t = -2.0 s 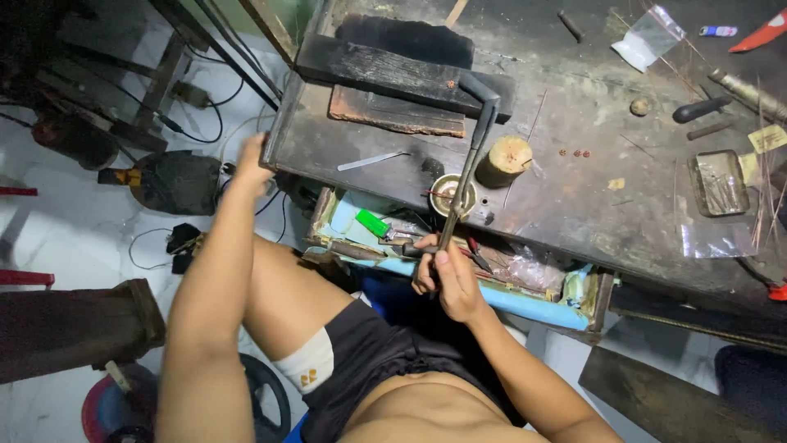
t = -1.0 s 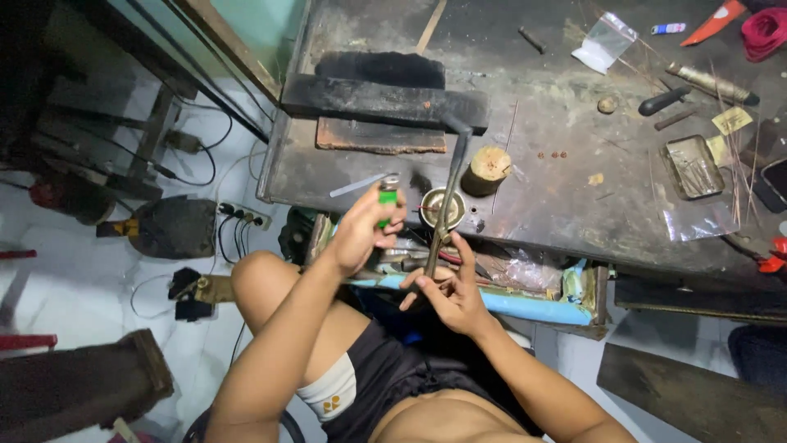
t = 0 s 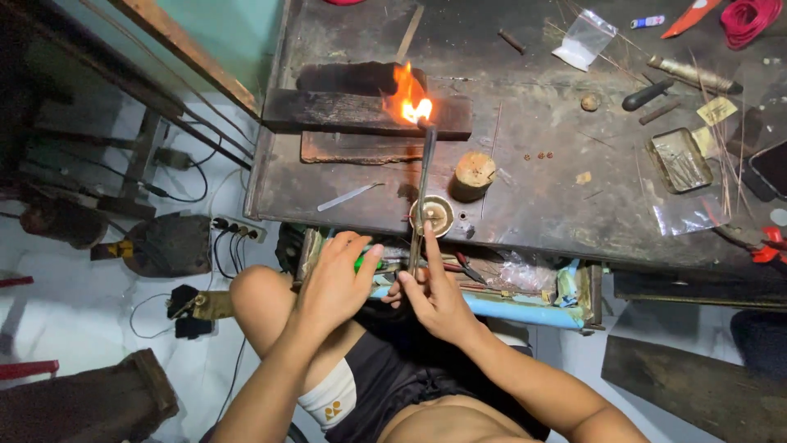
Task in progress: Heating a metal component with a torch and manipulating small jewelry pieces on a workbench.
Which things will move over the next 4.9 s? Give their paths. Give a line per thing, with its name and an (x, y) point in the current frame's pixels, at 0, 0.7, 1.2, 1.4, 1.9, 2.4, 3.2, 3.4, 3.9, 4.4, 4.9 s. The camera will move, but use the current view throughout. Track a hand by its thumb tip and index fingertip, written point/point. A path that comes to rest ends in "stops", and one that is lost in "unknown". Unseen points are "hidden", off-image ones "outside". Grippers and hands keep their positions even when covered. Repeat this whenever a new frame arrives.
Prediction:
metal gas torch: (422, 194) (378, 191) (373, 172) (386, 182) (372, 174) (365, 164) (366, 169) (385, 173) (377, 173) (374, 170) (376, 167)
left hand: (377, 250)/(370, 243) (368, 227)/(358, 196) (360, 217)/(362, 189) (371, 228)/(375, 202) (359, 219)/(361, 193) (354, 210)/(354, 183) (355, 213)/(355, 186) (370, 217)/(373, 191) (364, 218)/(366, 191) (360, 216)/(361, 189) (363, 212)/(366, 184)
right hand: (405, 277)/(427, 224) (378, 292)/(394, 220) (489, 237)/(483, 224) (524, 199)/(524, 183) (499, 204)/(501, 202) (501, 201)/(501, 201) (499, 204)/(500, 205) stops

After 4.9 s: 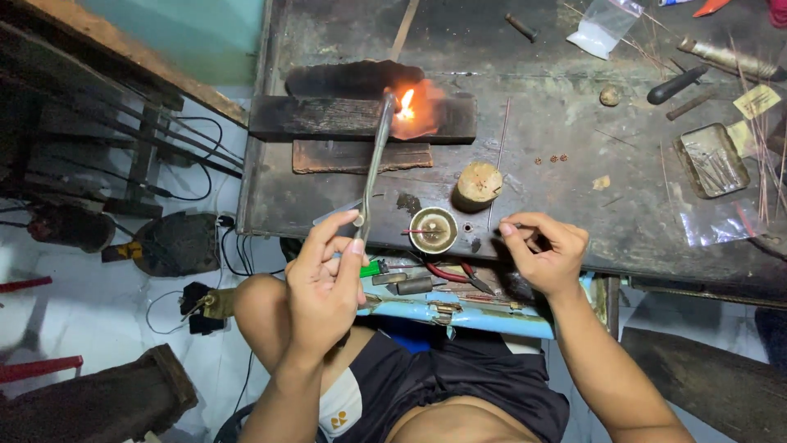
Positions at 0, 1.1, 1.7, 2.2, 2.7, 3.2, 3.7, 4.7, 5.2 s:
metal gas torch: (366, 194) (378, 193) (371, 208) (369, 189) (372, 207) (365, 189) (374, 203) (381, 206) (363, 192)
left hand: (354, 245)/(356, 215) (362, 242)/(367, 213) (354, 257)/(357, 227) (353, 239)/(358, 207) (357, 257)/(359, 227) (352, 240)/(357, 210) (356, 253)/(361, 223) (363, 256)/(370, 227) (349, 242)/(352, 212)

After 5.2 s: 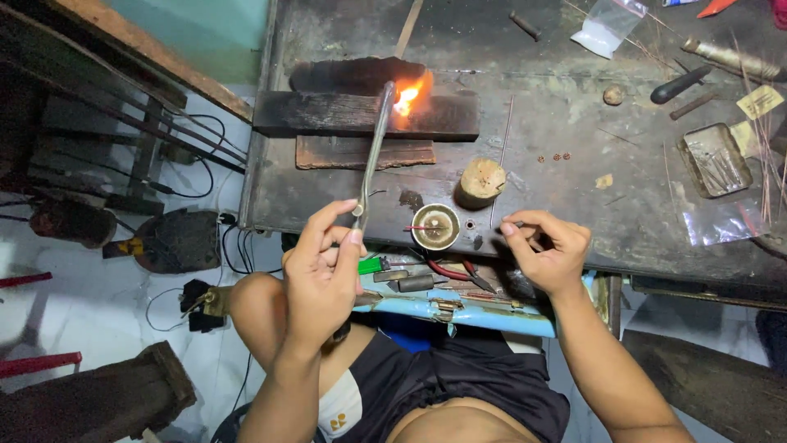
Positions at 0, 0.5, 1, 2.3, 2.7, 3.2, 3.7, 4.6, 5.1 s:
metal gas torch: (365, 186) (379, 201) (363, 189) (361, 188) (375, 188) (371, 181) (374, 184) (385, 193) (373, 186)
left hand: (350, 235)/(354, 205) (361, 250)/(368, 222) (347, 238)/(351, 210) (347, 236)/(351, 206) (361, 238)/(365, 206) (359, 230)/(360, 201) (363, 235)/(358, 205) (366, 241)/(372, 212) (360, 239)/(361, 208)

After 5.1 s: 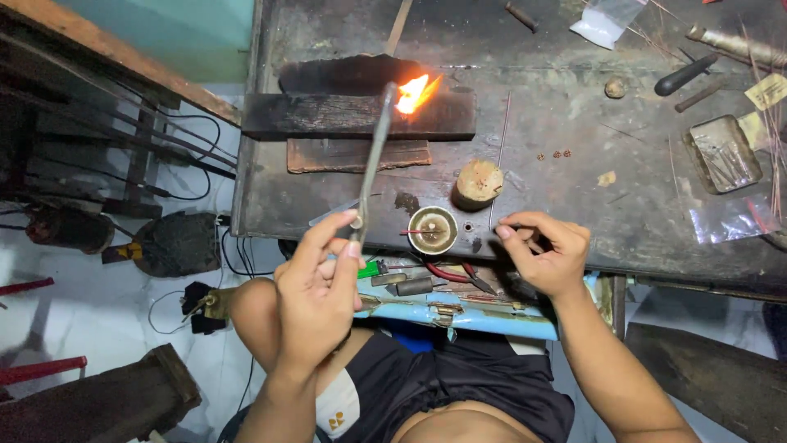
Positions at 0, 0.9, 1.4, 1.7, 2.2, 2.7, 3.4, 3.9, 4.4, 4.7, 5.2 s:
metal gas torch: (365, 193) (362, 200) (362, 197) (364, 197) (361, 193) (354, 194) (363, 185) (365, 184) (371, 186) (363, 193) outside
left hand: (353, 248)/(353, 217) (350, 255)/(349, 221) (349, 250)/(348, 217) (352, 248)/(349, 217) (348, 244)/(347, 211) (342, 248)/(337, 220) (345, 235)/(352, 204) (350, 231)/(358, 200) (356, 231)/(363, 199) (348, 240)/(350, 200) outside

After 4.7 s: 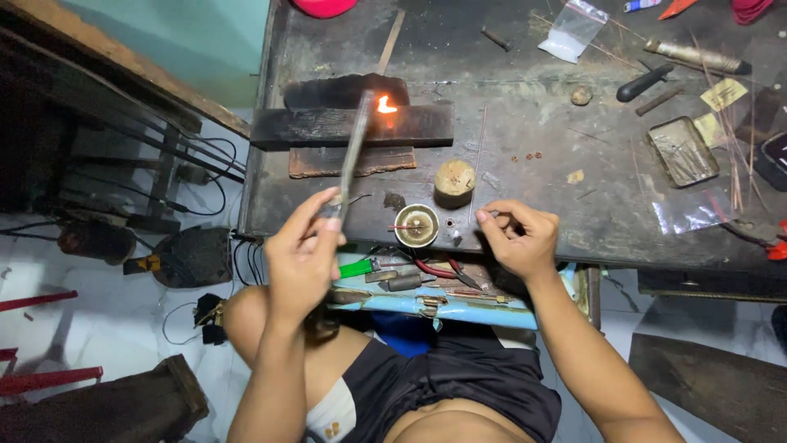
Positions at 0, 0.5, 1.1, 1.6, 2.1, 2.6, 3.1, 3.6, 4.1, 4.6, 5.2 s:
metal gas torch: (344, 185) (16, 237) (226, 115) hidden hidden hidden hidden hidden hidden hidden hidden
curved metal tweezers: (329, 206) (329, 206) (329, 206) (329, 206) (329, 206) (329, 206) (329, 206) (329, 206) (339, 207) (342, 157) (363, 142)
light blue tool drawer: (440, 285) (440, 285) (440, 285) (440, 285) (440, 285) (440, 285) (440, 285) (440, 285) (442, 285) (443, 314) (443, 312)
left hand: (332, 225)/(333, 191) (24, 248)/(18, 261) (211, 132)/(214, 143) (255, 176)/(257, 184) (362, 345)/(364, 349) (364, 325)/(366, 325) (343, 324)/(345, 317) (326, 321)/(327, 310) (336, 211)/(336, 199) (337, 166)/(341, 160) (359, 153)/(361, 147)
right hand: (482, 211)/(485, 214) (480, 212)/(483, 214) (473, 220)/(477, 215) (478, 217)/(482, 213) (591, 353)/(588, 352) (595, 316)/(595, 309) (583, 314)/(585, 301) (608, 346)/(611, 333) (480, 324)/(483, 308) (479, 376)/(483, 363) (533, 303)/(540, 299)

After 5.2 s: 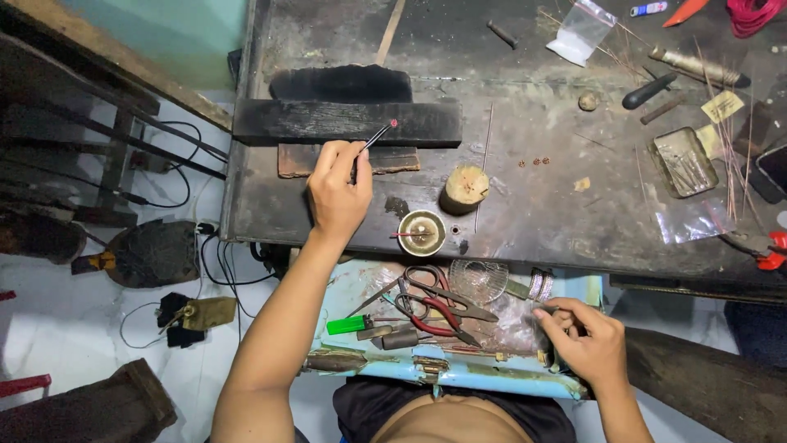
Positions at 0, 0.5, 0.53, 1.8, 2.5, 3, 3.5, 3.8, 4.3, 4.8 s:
curved metal tweezers: (370, 141) (371, 144) (373, 144) (371, 158) (507, 117) (498, 119) (362, 183) (338, 198) stops
small round metal component: (393, 123) (395, 126) (397, 126) (395, 143) (533, 129) (522, 131) stops
tiny copper ring: (546, 160) (546, 160) (546, 160) (546, 160) (546, 160) (546, 160) (546, 160) (546, 160) (559, 166) (481, 204)
left hand: (361, 152)/(364, 145) (361, 154)/(368, 151) (363, 154)/(370, 151) (356, 168)/(363, 165) (494, 109)/(485, 123) (477, 112)/(475, 123) (352, 187)/(359, 183) (364, 225)/(366, 206) (394, 242)/(395, 232) (391, 231)/(396, 229)
right hand: (540, 314)/(547, 310) (541, 315)/(546, 308) (541, 315)/(547, 308) (544, 310)/(552, 306) (551, 308)/(557, 306) (550, 309)/(556, 307) (564, 250)/(572, 248) (554, 171)/(557, 143) (563, 167)/(567, 147) (485, 212)/(489, 197)

